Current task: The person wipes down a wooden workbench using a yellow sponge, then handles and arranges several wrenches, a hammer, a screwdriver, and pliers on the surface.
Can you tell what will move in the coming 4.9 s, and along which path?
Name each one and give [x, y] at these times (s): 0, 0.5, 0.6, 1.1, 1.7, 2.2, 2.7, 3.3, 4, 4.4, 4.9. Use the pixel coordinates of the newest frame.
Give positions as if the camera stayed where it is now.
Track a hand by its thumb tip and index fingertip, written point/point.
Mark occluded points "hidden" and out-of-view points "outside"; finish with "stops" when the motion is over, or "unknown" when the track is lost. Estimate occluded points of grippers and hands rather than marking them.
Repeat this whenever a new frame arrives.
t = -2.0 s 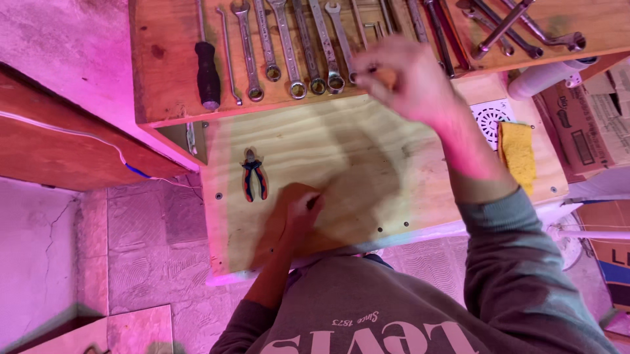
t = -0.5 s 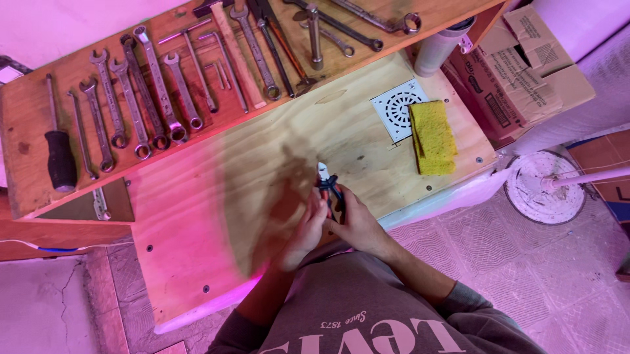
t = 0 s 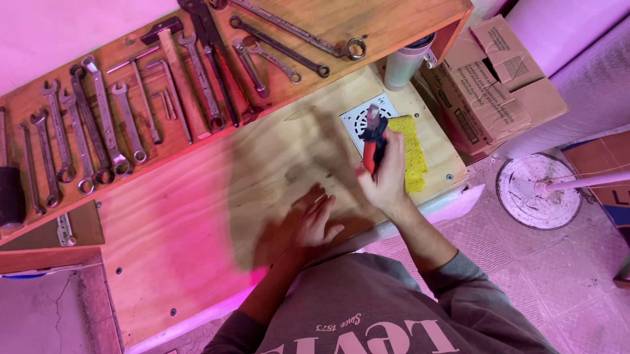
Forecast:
red and black handled pliers: [374, 137] [403, 2] outside [379, 0] [387, 15] hidden hidden hidden hidden hidden hidden
yellow sponge cloth: [409, 152] [409, 152] [409, 152] [409, 152] [409, 152] [401, 142] [351, 186] [279, 222] [265, 214] [313, 205] [207, 257]
left hand: [344, 227]/[334, 195] [341, 224]/[337, 210] [340, 223]/[338, 210] [340, 223]/[338, 210] [338, 222]/[337, 209] [343, 212]/[341, 204] [334, 211]/[332, 206] [273, 222]/[274, 218] [192, 283]/[173, 272] [160, 294]/[147, 287] [152, 297]/[145, 287]
right hand: [356, 165]/[375, 129] [383, 35]/outside [380, 26]/outside [368, 27]/outside [392, 73]/[415, 48] [394, 162]/[403, 157] [352, 160]/[348, 155] [287, 230]/[288, 206] [248, 221]/[247, 202] [302, 208]/[299, 196] [201, 271]/[185, 267]

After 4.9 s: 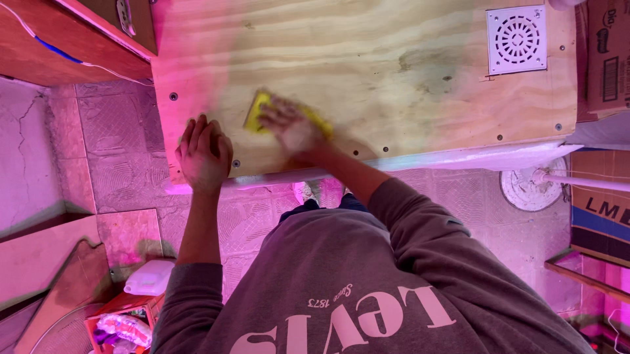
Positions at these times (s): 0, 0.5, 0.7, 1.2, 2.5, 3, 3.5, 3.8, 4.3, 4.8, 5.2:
yellow sponge cloth: [285, 116] [442, 99] [423, 63] [378, 122] [374, 51] [355, 133] [342, 50] [303, 141] [344, 50] [311, 137] [323, 50]
left hand: [220, 138]/[213, 123] [223, 131]/[210, 120] [224, 134]/[212, 122] [223, 136]/[212, 125] [226, 135]/[214, 123] [223, 135]/[212, 124] [226, 136]/[213, 123] [223, 136]/[212, 126] [224, 138]/[210, 127] [220, 146]/[210, 132] [202, 152]/[178, 142]
right hand: [270, 131]/[255, 119] [422, 99]/[431, 77] [397, 60]/[410, 33] [350, 156]/[349, 118] [334, 69]/[351, 28] [339, 183]/[327, 140] [305, 74]/[315, 33] [293, 195]/[271, 149] [313, 73]/[322, 29] [301, 172]/[283, 144] [299, 72]/[304, 29]

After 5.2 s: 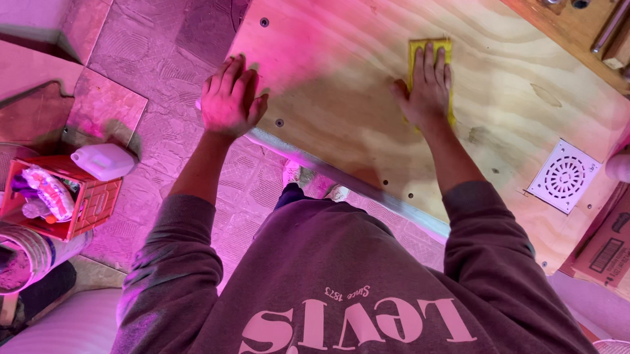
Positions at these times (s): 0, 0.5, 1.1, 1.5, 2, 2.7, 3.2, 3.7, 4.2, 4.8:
yellow sponge cloth: [431, 81] [324, 128] [292, 38] [307, 97] [316, 106] [347, 65] [421, 126] [346, 132] [454, 104] [454, 157]
left hand: [264, 93]/[249, 68] [260, 90]/[245, 68] [265, 97]/[238, 62] [266, 116]/[254, 73] [295, 88]/[289, 48] [300, 64]/[305, 52] [301, 63]/[307, 54] [304, 62]/[308, 50] [308, 61]/[314, 50] [305, 72]/[312, 54]
right hand: [392, 82]/[422, 48] [297, 170]/[292, 122] [252, 66]/[264, 18] [282, 132]/[276, 110] [254, 130]/[262, 110] [306, 89]/[321, 44] [388, 140]/[397, 108] [303, 166]/[313, 118] [411, 94]/[447, 69] [408, 162]/[445, 128]

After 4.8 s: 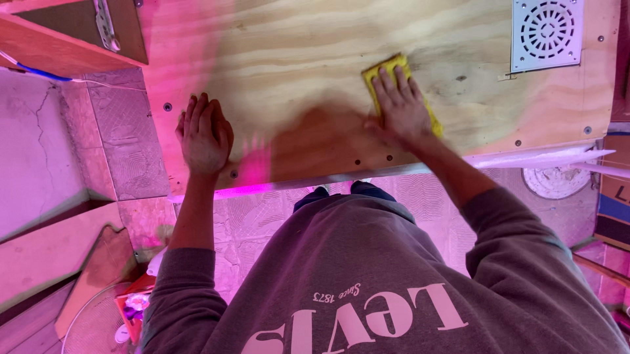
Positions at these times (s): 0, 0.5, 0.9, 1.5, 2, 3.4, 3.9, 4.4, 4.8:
yellow sponge cloth: [400, 96] [360, 132] [464, 63] [483, 103] [514, 142] [578, 80] [467, 100] [472, 58] [381, 95]
left hand: [220, 121]/[213, 104] [292, 95]/[295, 73] [319, 94]/[323, 77] [328, 89]/[329, 74] [387, 79]/[394, 61] [393, 82]/[402, 58] [417, 86]/[412, 62] [480, 64]/[487, 34] [391, 106]/[384, 77]
right hand: [365, 127]/[373, 77] [327, 170]/[328, 123] [409, 62]/[446, 27] [437, 101]/[464, 71] [492, 141]/[499, 115] [570, 54]/[568, 38] [493, 83]/[495, 59] [522, 84]/[532, 64] [513, 87]/[526, 61]

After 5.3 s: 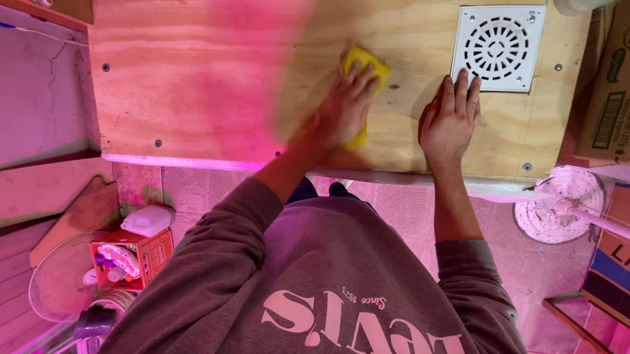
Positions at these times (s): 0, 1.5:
yellow sponge cloth: [356, 93] [240, 134]
left hand: [369, 98]/[379, 79] [262, 140]/[255, 114]
right hand: [435, 102]/[448, 76] [283, 135]/[284, 95]

